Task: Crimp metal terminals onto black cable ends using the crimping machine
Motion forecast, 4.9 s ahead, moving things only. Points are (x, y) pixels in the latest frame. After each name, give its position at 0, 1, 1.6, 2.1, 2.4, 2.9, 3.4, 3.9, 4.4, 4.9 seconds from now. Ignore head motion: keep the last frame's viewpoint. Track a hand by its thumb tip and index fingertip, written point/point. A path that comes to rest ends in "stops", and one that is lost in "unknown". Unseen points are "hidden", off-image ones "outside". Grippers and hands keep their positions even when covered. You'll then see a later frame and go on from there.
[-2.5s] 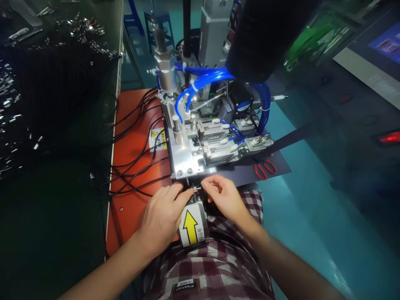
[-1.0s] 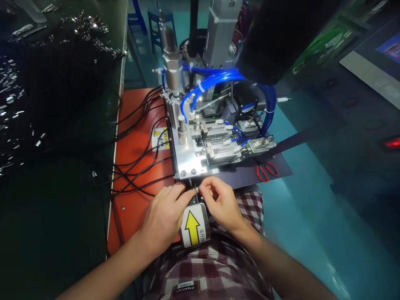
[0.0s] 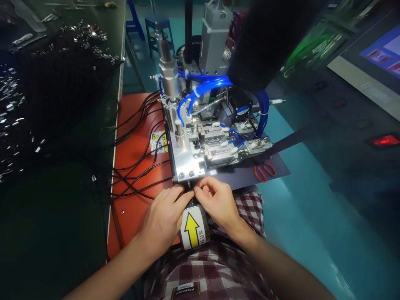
black cable: (143, 194) (146, 194) (149, 194) (148, 195) (149, 194) (147, 192) (149, 185) (140, 195) (133, 180) (133, 180)
left hand: (185, 201)/(194, 194) (184, 201)/(193, 193) (183, 201)/(193, 193) (180, 204)/(191, 193) (182, 203)/(191, 194) (183, 203)/(194, 194) (181, 204)/(194, 193) (177, 206)/(189, 195) (155, 224)/(169, 202) (157, 204)/(163, 186)
right hand: (196, 188)/(198, 194) (200, 186)/(201, 192) (204, 193)/(204, 199) (201, 186)/(202, 194) (200, 186)/(203, 194) (199, 186)/(202, 194) (199, 186)/(202, 194) (198, 185)/(203, 195) (200, 184)/(202, 194) (217, 183)/(215, 192)

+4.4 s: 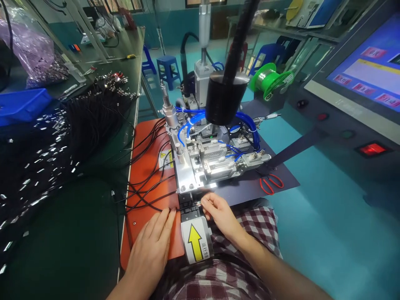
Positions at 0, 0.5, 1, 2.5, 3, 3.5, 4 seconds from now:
left hand: (163, 234)/(175, 213) (165, 215)/(170, 198) unknown
right hand: (202, 196)/(205, 206) (218, 195)/(217, 204) (222, 198)/(223, 208) (209, 217)/(210, 223) (208, 219)/(211, 224) (205, 221)/(210, 228) (199, 214)/(203, 220)

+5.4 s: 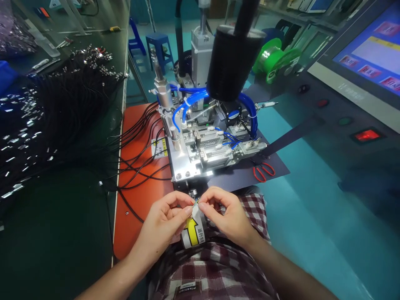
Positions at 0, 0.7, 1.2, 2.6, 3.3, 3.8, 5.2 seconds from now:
left hand: (195, 206)/(193, 206) (195, 207)/(192, 209) (193, 205)/(195, 210) (194, 205)/(193, 215) (198, 210)/(194, 217) (196, 207)/(193, 214) (194, 206)/(192, 213)
right hand: (201, 205)/(201, 209) (204, 204)/(204, 210) (199, 207)/(202, 212) (199, 204)/(199, 208) (200, 203)/(200, 208) (195, 210)/(198, 211) (196, 204)/(194, 205)

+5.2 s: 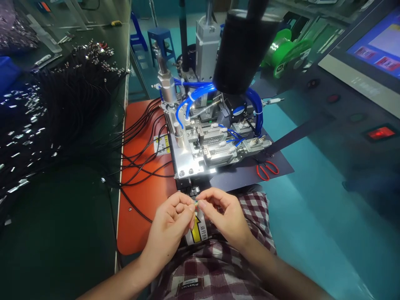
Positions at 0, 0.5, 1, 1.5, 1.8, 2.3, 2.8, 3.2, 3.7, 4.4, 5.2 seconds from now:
left hand: (197, 203)/(195, 210) (201, 205)/(199, 210) (185, 200)/(196, 193) (183, 197)/(196, 191) (186, 196)/(195, 190) (185, 198)/(194, 190) (185, 198)/(195, 190) (185, 198)/(195, 189) (185, 198)/(195, 189) (185, 198)/(195, 189) (184, 196)/(193, 192)
right hand: (199, 201)/(197, 202) (205, 199)/(205, 209) (201, 186)/(204, 193) (199, 184)/(203, 192) (199, 184)/(203, 192) (202, 186)/(203, 192) (201, 185)/(204, 193) (201, 184)/(203, 192) stops

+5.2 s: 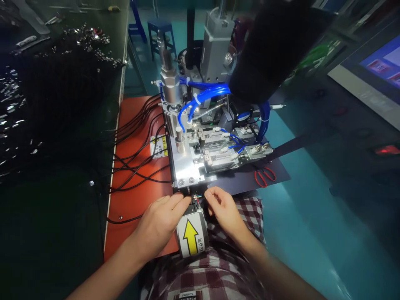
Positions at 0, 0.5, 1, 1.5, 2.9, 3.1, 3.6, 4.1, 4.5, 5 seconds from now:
black cable: (131, 220) (137, 220) (136, 222) (132, 222) (136, 232) (137, 229) (127, 251) (117, 247) (92, 254) (92, 254)
left hand: (182, 206)/(191, 200) (182, 207)/(192, 203) (182, 207)/(192, 203) (182, 208)/(191, 203) (178, 210)/(191, 200) (182, 210)/(195, 199) (182, 211)/(194, 199) (162, 230)/(168, 207) (161, 222)/(167, 201) outside
right hand: (203, 192)/(204, 201) (203, 199)/(203, 206) (204, 196)/(202, 202) (197, 191)/(198, 198) (197, 190)/(200, 199) (198, 191)/(201, 199) (197, 192)/(202, 202) (197, 192)/(201, 202) (216, 190)/(213, 197) (228, 198)/(226, 205)

